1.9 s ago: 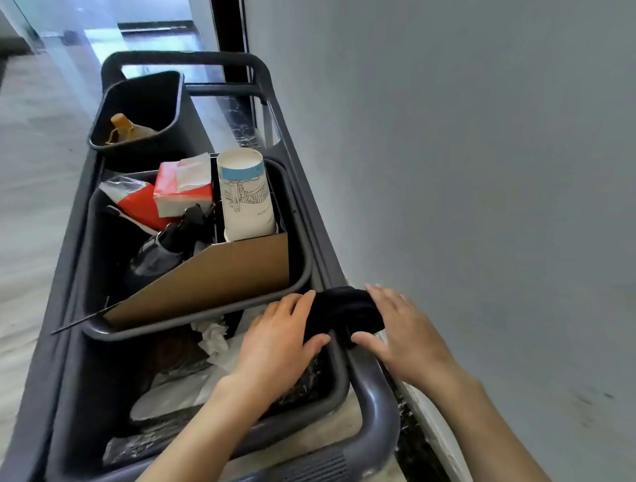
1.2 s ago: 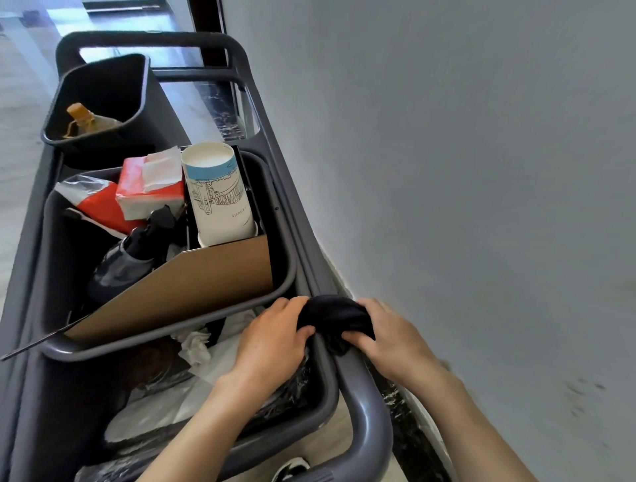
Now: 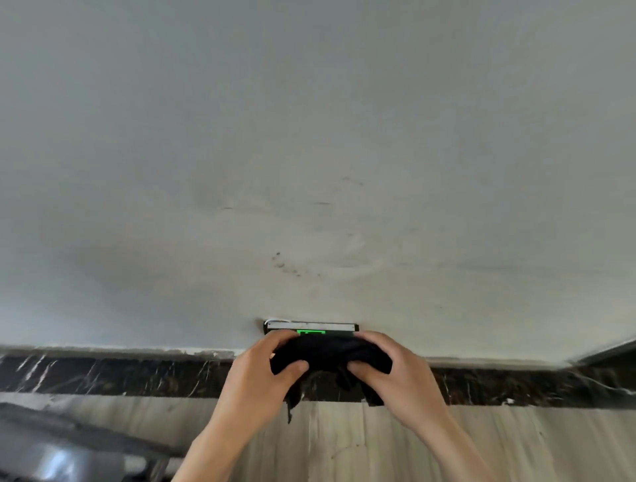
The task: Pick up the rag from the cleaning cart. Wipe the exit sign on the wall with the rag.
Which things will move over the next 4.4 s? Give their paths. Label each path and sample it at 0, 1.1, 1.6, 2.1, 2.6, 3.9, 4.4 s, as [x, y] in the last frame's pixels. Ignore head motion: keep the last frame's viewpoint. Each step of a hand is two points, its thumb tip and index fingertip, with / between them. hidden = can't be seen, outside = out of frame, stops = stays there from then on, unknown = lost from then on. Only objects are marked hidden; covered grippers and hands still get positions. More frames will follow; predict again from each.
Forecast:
black rag: [329, 356] [323, 377] [320, 372] [323, 363] [281, 321] [331, 333] [344, 361]
left hand: [307, 361]/[306, 338] [309, 376]/[321, 367] [292, 352]/[302, 351] [293, 280]/[292, 262] [293, 275]/[292, 256] [291, 273]/[293, 260] [292, 274]/[294, 261]
right hand: [351, 367]/[350, 342] [324, 373]/[327, 357] [319, 366]/[324, 356] [323, 357]/[332, 348] [282, 337]/[281, 319] [337, 334]/[333, 320] [349, 368]/[345, 352]

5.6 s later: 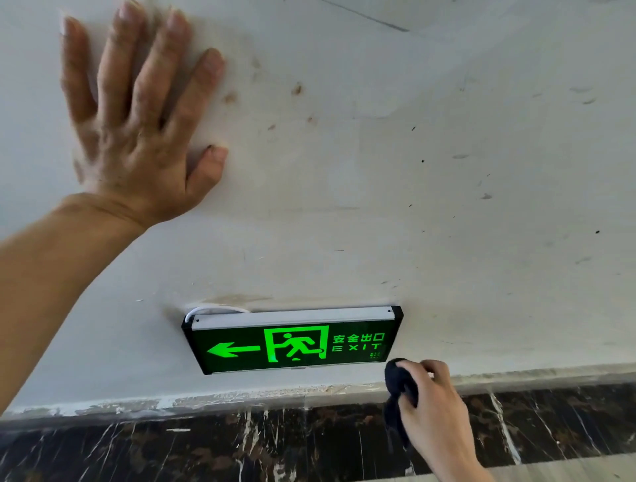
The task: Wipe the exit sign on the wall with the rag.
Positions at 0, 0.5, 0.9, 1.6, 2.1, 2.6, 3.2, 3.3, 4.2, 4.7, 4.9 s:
black rag: [399, 398] [414, 334] [398, 358] [385, 400] [346, 382] [272, 387] [171, 424] [195, 422] [377, 346] [353, 344] [313, 346]
left hand: [215, 135]/[200, 45] [210, 135]/[198, 51] [205, 144]/[195, 68] [213, 129]/[198, 49] [215, 128]/[197, 50] [213, 125]/[190, 57] [215, 127]/[193, 60] [214, 126]/[191, 56] [213, 124]/[200, 42] [237, 188]/[265, 134] [237, 186]/[267, 134]
right hand: [402, 389]/[399, 361] [414, 329]/[416, 302] [399, 349]/[397, 326] [388, 391]/[392, 378] [352, 374]/[356, 358] [273, 385]/[277, 369] [179, 421]/[185, 398] [197, 419]/[207, 396] [374, 344]/[400, 327] [344, 341]/[369, 325] [301, 349]/[318, 328]

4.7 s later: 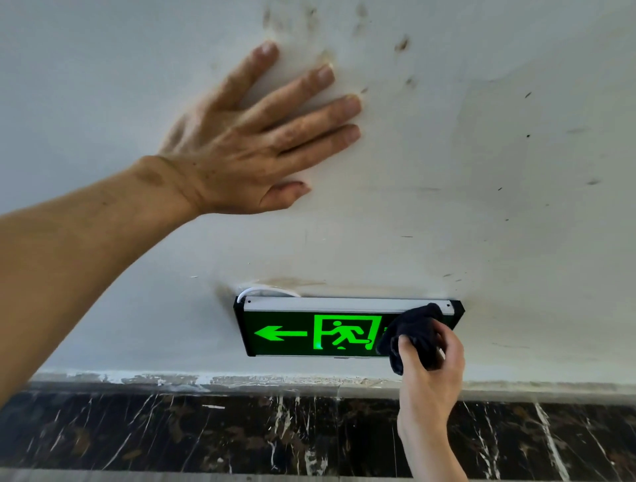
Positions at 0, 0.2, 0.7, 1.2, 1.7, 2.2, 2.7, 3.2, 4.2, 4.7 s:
black rag: [411, 338] [368, 336] [260, 336] [303, 386] [442, 357] [337, 347] [244, 355] [437, 380] [246, 366] [271, 398]
right hand: [400, 334]/[430, 319] [354, 338]/[375, 318] [251, 346]/[258, 320] [316, 392]/[330, 362] [433, 356]/[457, 340] [327, 354]/[341, 331] [245, 367]/[246, 343] [424, 382]/[444, 367] [243, 364]/[251, 346] [270, 400]/[283, 371]

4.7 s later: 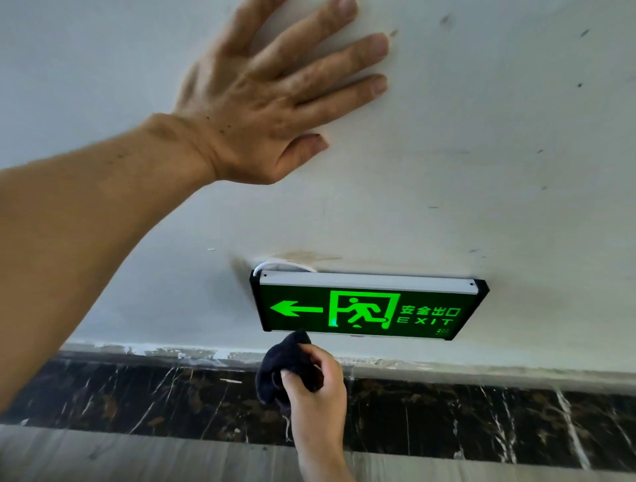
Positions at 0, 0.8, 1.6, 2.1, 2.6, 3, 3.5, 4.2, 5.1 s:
black rag: [286, 370] [418, 425] [282, 390] [219, 335] [239, 288] [241, 312] [299, 398] [317, 366] [393, 407]
left hand: [321, 121]/[375, 56] [406, 398]/[411, 354] [253, 352]/[297, 352] [199, 323]/[206, 313] [256, 296]/[231, 275] [250, 315]/[245, 302] [293, 396]/[295, 377] [301, 345]/[312, 327] [388, 413]/[378, 368]
right hand: [285, 372]/[298, 344] [415, 419]/[427, 374] [371, 155]/[409, 61] [352, 150]/[379, 70] [353, 144]/[381, 69] [356, 143]/[385, 70] [355, 145]/[382, 73] [369, 161]/[386, 84] [428, 354]/[432, 319]

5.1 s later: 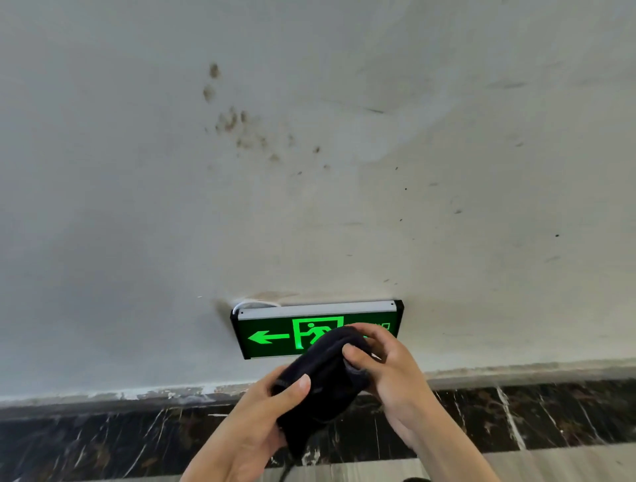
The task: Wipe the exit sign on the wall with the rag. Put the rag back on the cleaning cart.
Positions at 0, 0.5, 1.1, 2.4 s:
black rag: [323, 386] [328, 272] hidden hidden
left hand: [317, 387]/[319, 367] [276, 258]/[293, 264] unknown
right hand: [341, 350]/[343, 329] [375, 270]/[378, 209] unknown

